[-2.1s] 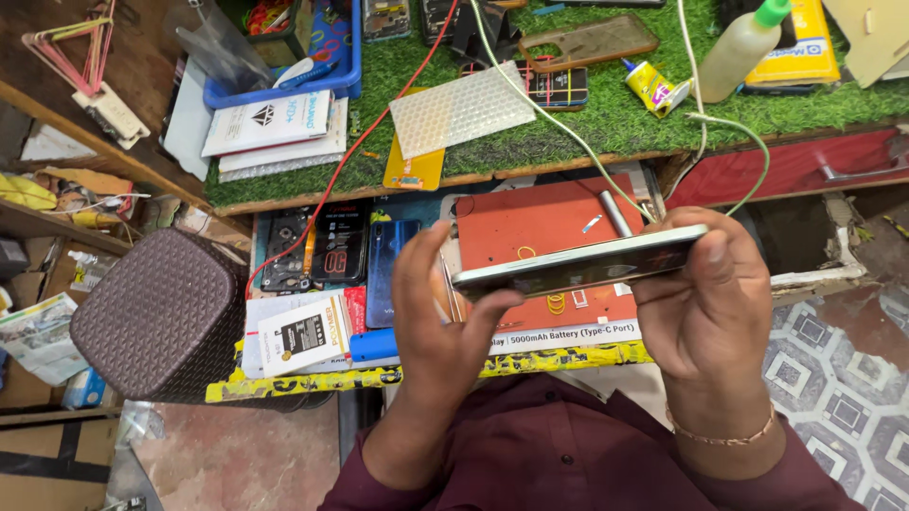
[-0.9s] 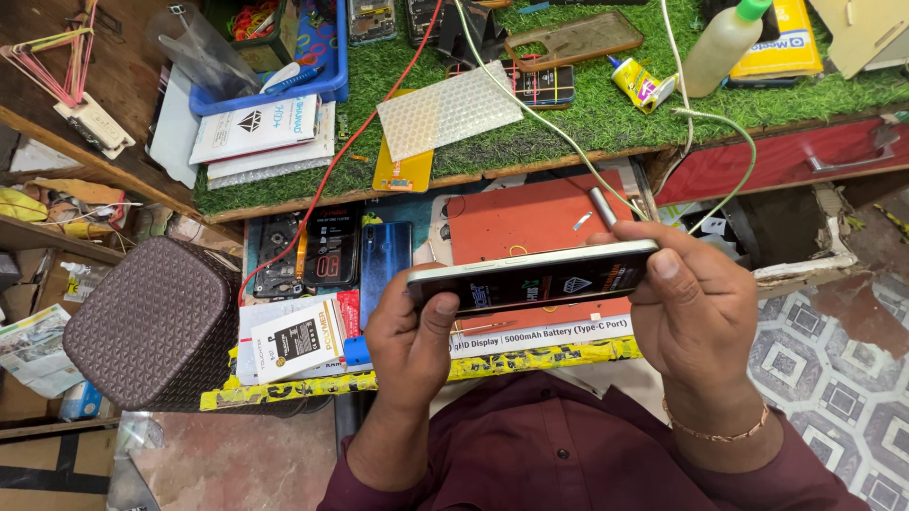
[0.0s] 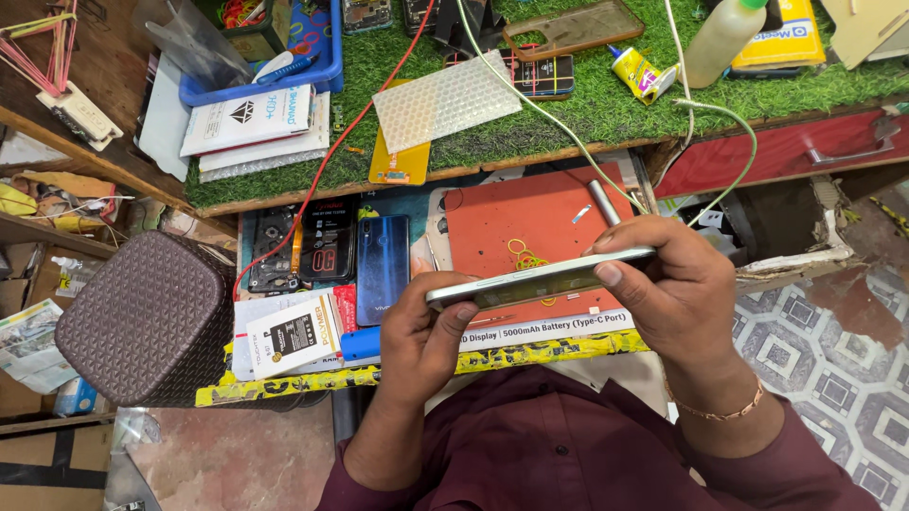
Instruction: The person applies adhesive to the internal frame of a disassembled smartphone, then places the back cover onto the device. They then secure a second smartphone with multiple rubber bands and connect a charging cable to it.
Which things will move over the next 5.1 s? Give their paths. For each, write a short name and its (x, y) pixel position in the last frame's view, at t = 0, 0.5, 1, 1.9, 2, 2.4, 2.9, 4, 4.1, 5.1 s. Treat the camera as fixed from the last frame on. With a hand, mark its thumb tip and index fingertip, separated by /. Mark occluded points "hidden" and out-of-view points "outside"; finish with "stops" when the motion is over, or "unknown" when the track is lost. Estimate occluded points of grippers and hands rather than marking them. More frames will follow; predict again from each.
black smartphone with printed screen film: (540, 280) (537, 273) (481, 265) (486, 313) (496, 324) (543, 346) (506, 324) (472, 278) (480, 274) (490, 289)
yellow rubber band: hidden hidden hidden (701, 261) (692, 267) (570, 305) (603, 288) (457, 223) (466, 219) (485, 232)
yellow rubber band: hidden hidden hidden hidden hidden hidden hidden hidden (535, 256) (626, 246)
left hand: (469, 308)/(467, 287) (531, 308)/(516, 250) (466, 236)/(484, 227) (434, 252)/(528, 262) (443, 255)/(542, 270) (543, 302)/(579, 327) (443, 291)/(542, 277) (413, 246)/(492, 234) (424, 243)/(503, 244) (441, 241)/(538, 246)
right hand: (600, 266)/(610, 244) (543, 270)/(552, 249) (546, 269)/(544, 258) (808, 253)/(803, 270) (754, 281)/(738, 280) (586, 375)/(549, 274) (738, 308)/(656, 282) (533, 256)/(535, 247) (532, 258)/(540, 250) (759, 230)/(735, 228)

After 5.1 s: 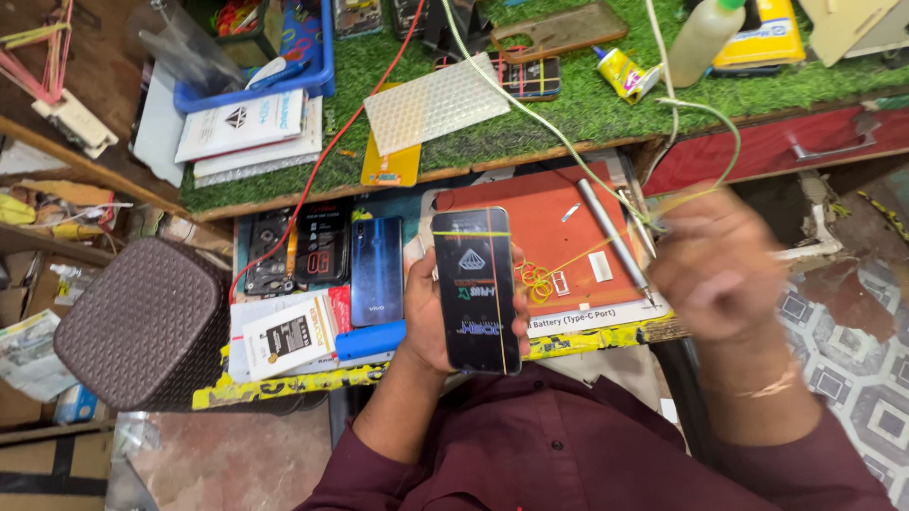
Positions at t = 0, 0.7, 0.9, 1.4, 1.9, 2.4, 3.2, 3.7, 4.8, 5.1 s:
black smartphone with printed screen film: (476, 290) (516, 315) (389, 269) (465, 272) (478, 262) (481, 293) (487, 297) (555, 333) (491, 280) (502, 275)
yellow rubber band: (470, 234) (534, 277) (357, 222) (463, 219) (468, 211) (478, 235) (488, 248) hidden (501, 331) (511, 326)
yellow rubber band: (604, 244) (530, 303) (360, 226) (463, 222) (469, 214) (478, 236) (488, 251) hidden (501, 330) (511, 325)
yellow-green rubber band: hidden hidden hidden (516, 262) (514, 262) (577, 271) (570, 297) (545, 316) (499, 309) (508, 305)
left hand: (428, 244)/(521, 247) (481, 287)/(543, 310) (327, 254)/(413, 233) (424, 242)/(496, 249) (440, 239)/(505, 251) (433, 249)/(529, 275) (434, 263)/(526, 284) (523, 341)/(510, 269) (434, 244)/(515, 239) (454, 243)/(524, 256)
right hand: (728, 225)/(705, 224) (592, 341)/(565, 304) (783, 291)/(733, 312) (520, 265)/(523, 261) (520, 259)/(526, 265) (676, 259)/(645, 246) (713, 299)/(668, 320) (562, 371)/(527, 320) (558, 250)/(558, 242) (547, 250)/(557, 239)

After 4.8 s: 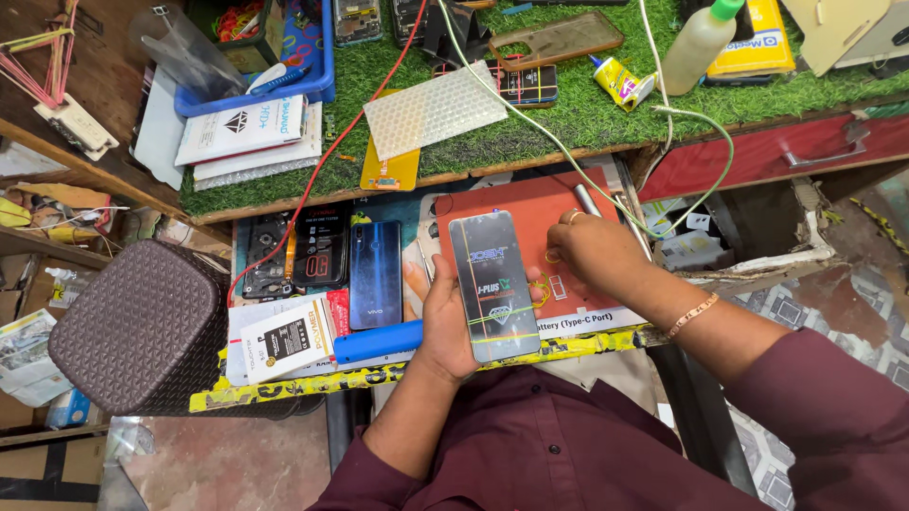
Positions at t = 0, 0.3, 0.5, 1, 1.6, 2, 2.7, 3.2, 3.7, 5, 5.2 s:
black smartphone with printed screen film: (493, 287) (503, 281) (507, 282) (495, 321) (529, 343) (514, 320) (550, 317) (455, 289) (506, 292) (533, 339) (530, 334)
yellow rubber band: (503, 338) (512, 333) (517, 335) (503, 385) (505, 389) (506, 378) (476, 361) (455, 349) (507, 346) (496, 383) (501, 383)
yellow rubber band: (503, 336) (512, 331) (517, 334) (503, 383) (504, 379) (506, 377) (476, 360) (455, 348) (507, 345) hidden hidden
yellow-green rubber band: (500, 315) (509, 311) (513, 314) (500, 360) (518, 375) (508, 358) (477, 339) (455, 326) (507, 325) (512, 367) (512, 367)
yellow rubber band: (552, 255) (545, 258) (542, 264) (575, 283) (551, 308) (582, 286) (558, 301) (453, 234) (505, 238) (559, 296) (551, 295)
yellow-green rubber band: hidden hidden hidden hidden hidden hidden hidden hidden (543, 284) (546, 287) (543, 315)
left hand: (436, 250)/(517, 245) (456, 249)/(524, 263) (459, 248)/(539, 262) (440, 274)/(523, 282) (520, 285)/(579, 312) (468, 263)/(555, 278) (525, 312)/(539, 344) (413, 238)/(484, 232) (463, 251)/(533, 271) (519, 298)/(562, 326) (503, 294)/(556, 328)
right hand: (558, 256)/(558, 248) (547, 257)/(557, 246) (547, 274)/(548, 261) (655, 282)/(611, 268) (569, 353)/(534, 294) (683, 312)/(656, 330) (558, 338)/(534, 298) (547, 253)/(539, 244) (549, 286)/(552, 282) (573, 339)/(531, 247) (581, 338)/(549, 294)

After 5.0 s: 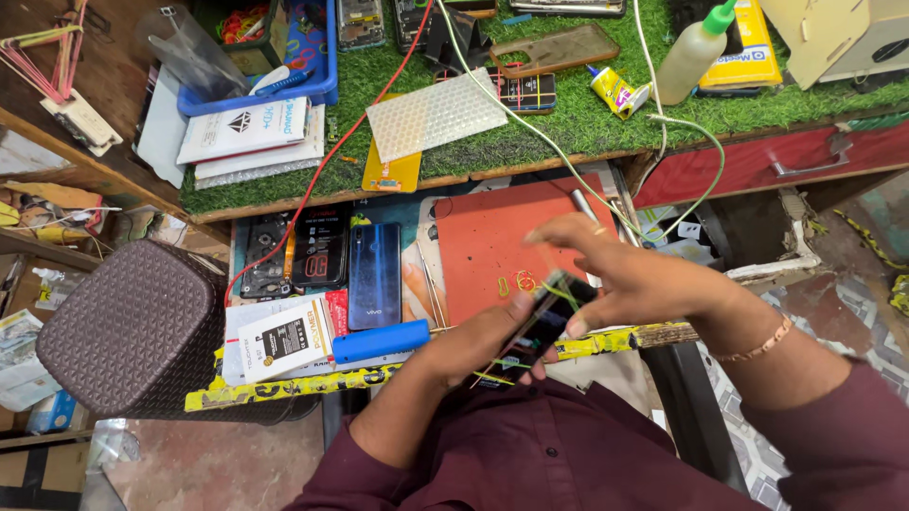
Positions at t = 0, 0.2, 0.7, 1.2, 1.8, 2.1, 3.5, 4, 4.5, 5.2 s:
black smartphone with printed screen film: (533, 335) (530, 330) (494, 291) (550, 338) (450, 276) (459, 271) (534, 300) (499, 274) (552, 301) (522, 264)
yellow rubber band: (496, 379) (501, 378) (507, 347) (482, 340) (457, 333) (470, 321) hidden (497, 336) (501, 332) (509, 327)
yellow rubber band: hidden hidden (507, 346) (482, 339) (457, 332) (470, 320) hidden hidden hidden hidden
yellow-green rubber band: (511, 363) (512, 363) (504, 329) (479, 320) (455, 312) (466, 300) hidden (498, 314) (504, 310) (513, 305)
yellow rubber band: (560, 292) (552, 291) (485, 245) (561, 320) (442, 220) (448, 217) hidden (500, 218) (513, 214) (534, 209)
yellow-green rubber band: (547, 284) (543, 311) (583, 240) (562, 327) (445, 241) (453, 235) hidden (500, 239) (511, 236) (529, 230)
pink-red rubber band: (525, 281) (525, 281) (525, 281) (525, 281) (525, 281) (523, 282) (515, 237) (583, 268) (554, 302) (522, 258)
left hand: (520, 294)/(561, 324) (505, 290)/(556, 324) (433, 269)/(539, 266) (529, 322)/(555, 363) (409, 244)/(490, 247) (407, 244)/(478, 238) (506, 275)/(556, 309) (446, 253)/(533, 264) (513, 311)/(510, 236) (476, 242)/(559, 262)
right hand: (573, 335)/(533, 244) (580, 334)/(549, 292) (683, 207)/(628, 188) (570, 363)/(534, 306) (534, 274)/(525, 264) (529, 282)/(528, 274) (546, 318)/(504, 250) (680, 287)/(651, 309) (613, 334)/(533, 283) (578, 256)/(564, 223)

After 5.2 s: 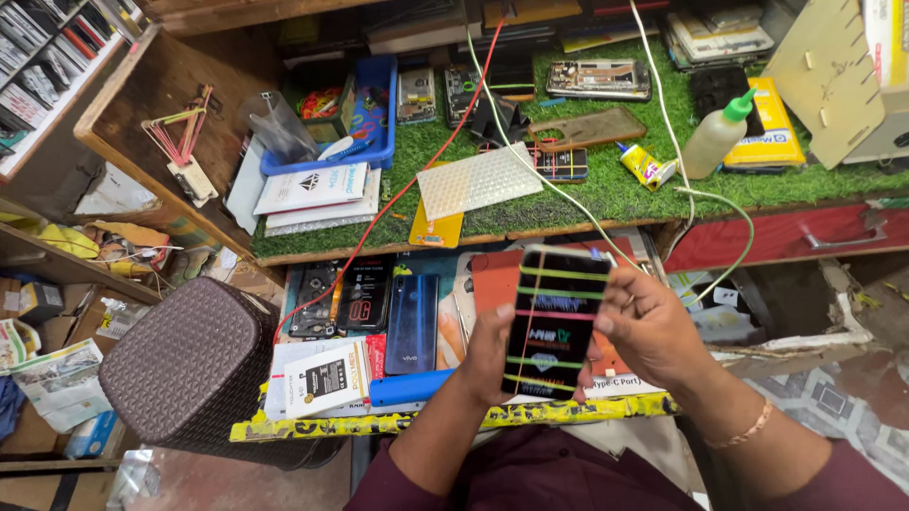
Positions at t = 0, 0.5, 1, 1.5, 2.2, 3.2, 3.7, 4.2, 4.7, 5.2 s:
black smartphone with printed screen film: (554, 324) (542, 317) (539, 318) (480, 286) (522, 318) (559, 357) (524, 317) (586, 402) (597, 398) (557, 318)
yellow rubber band: (541, 383) (539, 383) (537, 382) (493, 337) (524, 375) (527, 379) (529, 381) (534, 383) (539, 385) (544, 387)
yellow-green rubber band: (545, 362) (540, 358) (538, 358) (488, 316) (523, 353) (525, 357) (526, 359) (533, 361) (540, 363) (548, 365)
yellow rubber band: (564, 274) (543, 258) (540, 259) (469, 236) (520, 267) (520, 266) (520, 265) (533, 265) (547, 265) (561, 264)
yellow-green rubber band: (560, 292) (542, 278) (540, 278) (472, 251) (521, 283) (521, 285) (521, 286) (533, 286) (545, 286) (558, 286)
pink-red rubber band: (555, 315) (541, 303) (539, 304) (479, 271) (520, 305) (521, 310) (522, 313) (532, 314) (543, 315) (554, 316)
yellow rubber band: hidden hidden hidden (550, 341) (565, 345) (562, 357) (622, 343) (624, 377) (580, 385) (552, 336)
left hand: (511, 301)/(588, 323) (495, 295)/(580, 303) (497, 293)/(579, 312) (438, 283)/(499, 269) (480, 306)/(545, 319) (543, 344)/(545, 299) (474, 320)/(547, 315) (549, 422)/(555, 333) (589, 411)/(591, 323) (501, 319)/(583, 328)
right hand: (606, 317)/(592, 287) (590, 324)/(590, 314) (588, 324)/(587, 315) (553, 335)/(551, 319) (565, 336)/(564, 350) (581, 375)/(531, 323) (660, 329)/(623, 305) (676, 448)/(583, 387) (643, 434)/(588, 403) (605, 354)/(608, 338)

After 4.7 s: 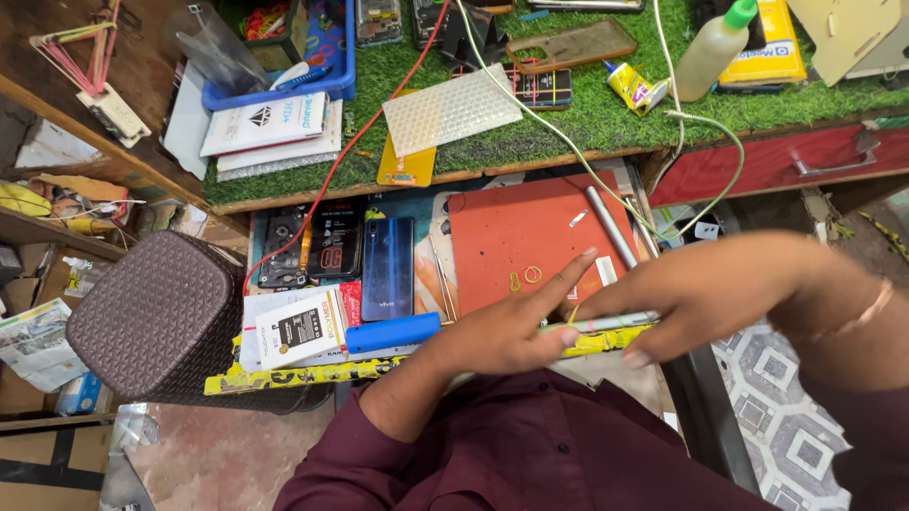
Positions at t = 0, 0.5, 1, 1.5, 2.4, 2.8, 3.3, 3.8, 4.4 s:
black smartphone with printed screen film: (589, 328) (551, 243) (546, 246) (546, 296) (546, 400) (543, 399) (539, 402) stops
yellow rubber band: (528, 315) (534, 317) (531, 319) (522, 247) (541, 345) (538, 341) (533, 342) (536, 347) (536, 352)
yellow-green rubber band: (531, 292) (539, 295) (536, 294) (534, 275) (544, 373) (541, 369) (536, 368) (537, 372) (539, 376)
yellow rubber band: (543, 183) (559, 182) (557, 182) (573, 362) (549, 464) (548, 462) (545, 469) stops
yellow-green rubber band: (540, 208) (554, 208) (552, 207) (564, 345) (549, 446) (547, 444) (544, 449) stops
pink-red rubber band: (537, 239) (549, 240) (546, 238) (555, 318) (547, 423) (544, 421) (542, 424) (543, 429) (544, 432)
yellow rubber band: (572, 315) (545, 263) (542, 264) (543, 294) (546, 400) stops
left hand: (581, 341)/(588, 249) (489, 245)/(580, 254) (491, 247)/(577, 250) (493, 249)/(511, 242) (495, 349)/(507, 311) (502, 365)/(503, 313) (495, 398)/(495, 318) (496, 396)/(499, 323) (497, 377)/(504, 324)
right hand: (637, 364)/(580, 333) (603, 282)/(607, 265) (596, 270)/(593, 257) (600, 324)/(582, 285) (582, 334)/(573, 319) (580, 355)/(569, 313) (583, 385)/(568, 317) (584, 397)/(568, 324) (576, 374)/(565, 325)

